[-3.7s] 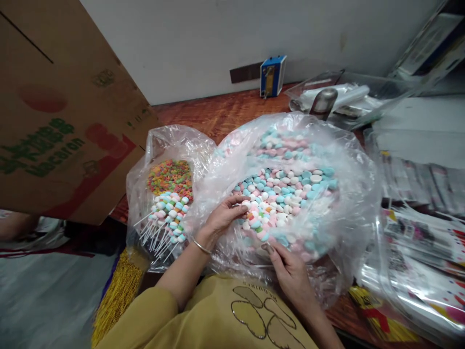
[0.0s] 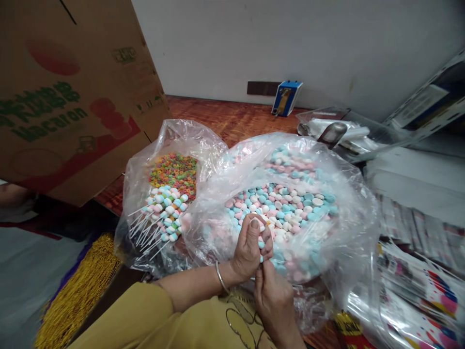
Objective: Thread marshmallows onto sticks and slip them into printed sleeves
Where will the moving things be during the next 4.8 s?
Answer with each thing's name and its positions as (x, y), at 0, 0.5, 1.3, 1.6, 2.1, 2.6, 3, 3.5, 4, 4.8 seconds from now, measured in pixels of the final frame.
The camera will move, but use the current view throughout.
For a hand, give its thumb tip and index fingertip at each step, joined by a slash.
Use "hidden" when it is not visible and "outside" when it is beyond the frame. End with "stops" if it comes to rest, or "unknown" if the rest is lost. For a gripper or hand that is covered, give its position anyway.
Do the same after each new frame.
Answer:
stick stacked with marshmallows and gummies: (260, 242) (257, 232) (177, 200) (176, 196) hidden hidden hidden hidden hidden hidden
white lollipop stick: hidden hidden hidden (295, 287) (259, 276) (263, 276) (260, 273) (290, 278) (285, 266) (275, 257)
left hand: (256, 218)/(263, 228) (246, 212)/(259, 210) (179, 202)/(176, 191) (187, 208)/(186, 195) (186, 227)/(189, 214) (267, 279)/(268, 277) (261, 273)/(264, 270) (242, 232)/(248, 221) (244, 227)/(251, 230) (244, 232)/(248, 234)
right hand: (260, 267)/(253, 265) (261, 252)/(257, 263) (272, 280)/(266, 278) (303, 294)/(298, 288) (268, 278)/(268, 281) (274, 285)/(268, 277) (268, 281)/(267, 276) (289, 290)/(285, 276) (286, 276)/(281, 266) (275, 262)/(269, 258)

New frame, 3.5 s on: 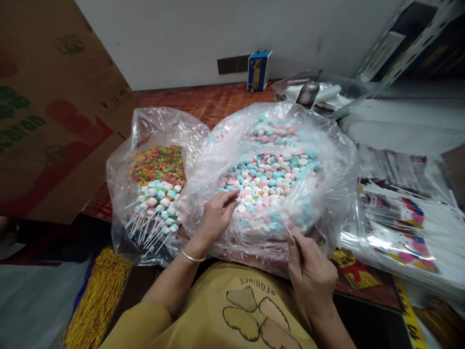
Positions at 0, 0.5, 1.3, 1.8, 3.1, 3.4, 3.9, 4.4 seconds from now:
white lollipop stick: (288, 231) (283, 223) (273, 219) (266, 213) (271, 218) (269, 219) (262, 211) (258, 209)
left hand: (238, 204)/(242, 193) (241, 201)/(247, 203) (241, 204)/(244, 206) (240, 205)/(245, 205) (241, 196)/(247, 194) (245, 206)/(251, 201) (251, 194)/(246, 190) (252, 195)/(246, 191)
right hand: (289, 242)/(284, 231) (285, 231)/(279, 224) (274, 223)/(268, 222) (268, 216)/(262, 216) (273, 220)/(268, 224) (273, 219)/(267, 225) (269, 228)/(261, 210) (266, 225)/(257, 209)

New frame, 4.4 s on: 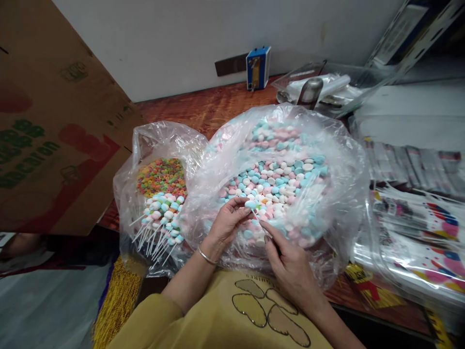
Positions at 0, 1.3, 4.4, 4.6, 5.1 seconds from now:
blue and white marshmallow: (251, 205) (256, 210) (264, 214) (263, 215) (252, 218)
handful of colorful gummy candies: hidden hidden hidden (179, 172) (166, 178)
left hand: (252, 209)/(247, 202) (258, 215)/(256, 208) (190, 172)/(188, 169) (187, 171)/(184, 169) (162, 166)/(167, 167)
right hand: (268, 240)/(259, 222) (261, 231)/(259, 219) (264, 234)/(266, 229) (263, 237)/(264, 231) (256, 239)/(256, 239)

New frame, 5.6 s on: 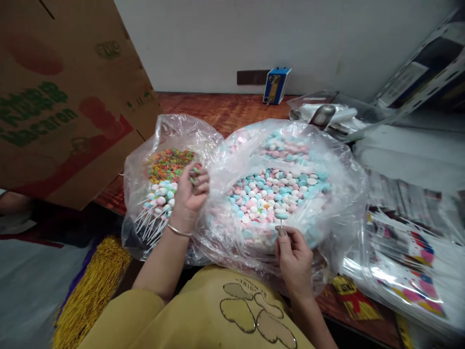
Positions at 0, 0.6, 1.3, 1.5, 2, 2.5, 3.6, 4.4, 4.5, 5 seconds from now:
white lollipop stick: (281, 226) (284, 230) (279, 231) (275, 232) (267, 235) (300, 236) (270, 234) (261, 232) (261, 233) (267, 232)
blue and white marshmallow: (281, 214) (281, 217) (276, 219) (271, 221) (264, 224) (299, 225) (267, 223) (258, 222) (257, 221) (264, 221)
handful of colorful gummy candies: (195, 176) (251, 208) stops
left hand: (198, 162)/(197, 167) (254, 214)/(254, 213) (275, 203)/(267, 203) (272, 208)/(266, 208) (255, 219)/(261, 217) (259, 202)/(260, 205) (245, 210)/(247, 211) (255, 208)/(254, 206) (253, 205)/(252, 204) (247, 212)/(250, 212)
right hand: (279, 231)/(276, 235) (278, 227)/(275, 234) (281, 233)/(275, 240) (276, 235)/(270, 242) (270, 240)/(262, 239) (299, 240)/(293, 242) (273, 240)/(266, 236) (264, 236)/(256, 239) (265, 236)/(257, 240) (269, 236)/(262, 234)

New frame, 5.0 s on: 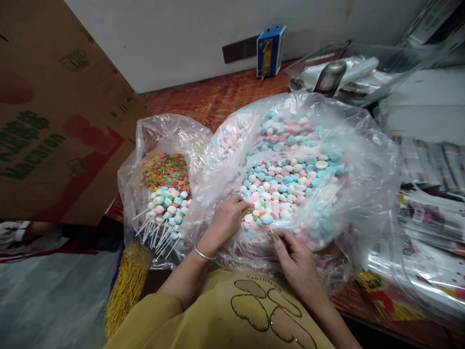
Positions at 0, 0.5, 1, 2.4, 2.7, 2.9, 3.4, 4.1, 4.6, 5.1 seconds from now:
white lollipop stick: (271, 232) (266, 234) (269, 232) (267, 232) (274, 232) (281, 231) (296, 231) stops
blue and white marshmallow: (267, 220) (261, 222) (264, 221) (261, 219) (271, 225) (279, 224) (294, 220) stops
small yellow-green gummy candy: hidden hidden hidden hidden hidden (278, 218) (293, 211) stops
left hand: (248, 210)/(252, 209) (248, 204)/(250, 199) (241, 214)/(245, 215) (256, 198)/(267, 214) (270, 207)/(278, 224) (274, 201)/(287, 213) (251, 151)/(254, 150) (270, 177)/(272, 178) (271, 177)/(273, 177) (272, 181)/(279, 181)
right hand: (274, 237)/(267, 235) (270, 239)/(263, 240) (272, 240)/(265, 237) (267, 240)/(260, 234) (271, 238)/(265, 244) (277, 234)/(272, 242) (292, 234)/(289, 246) stops

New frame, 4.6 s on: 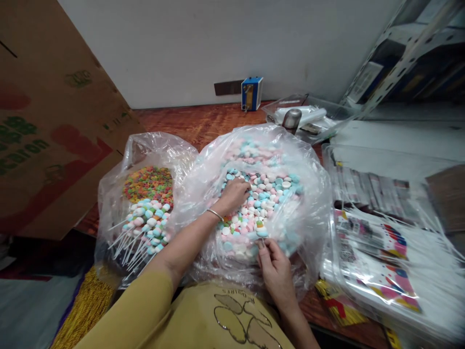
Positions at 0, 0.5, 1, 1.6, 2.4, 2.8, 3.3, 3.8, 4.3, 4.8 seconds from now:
white lollipop stick: (262, 242) (264, 242) (263, 241) (263, 241) (255, 243) (249, 245) (248, 247) (247, 244) (256, 239) (250, 245)
blue and white marshmallow: (262, 233) (263, 232) (263, 231) (262, 231) (253, 234) (246, 236) (247, 237) (247, 234) (254, 229) (247, 236)
small yellow-green gummy candy: (260, 225) (261, 224) (261, 224) (261, 223) (250, 226) (244, 229) (245, 229) (246, 226) (252, 223) (245, 231)
white and pale blue marshmallow: hidden hidden hidden (253, 190) (243, 219) (238, 211) (241, 215) (246, 218) (251, 216) (244, 224)
left hand: (248, 193)/(250, 193) (249, 197)/(255, 197) (252, 200)/(256, 197) (252, 198)/(256, 196) (247, 224)/(248, 214) (240, 214)/(241, 207) (245, 219)/(246, 212) (246, 222)/(250, 215) (224, 214)/(229, 205) (228, 221)/(230, 223)
right hand: (260, 245)/(258, 253) (260, 244)/(260, 254) (261, 242)/(260, 252) (260, 242)/(259, 251) (252, 246)/(251, 257) (246, 248)/(245, 261) (245, 245)/(245, 258) (243, 241)/(244, 252) (254, 236)/(250, 246) (249, 247)/(247, 257)

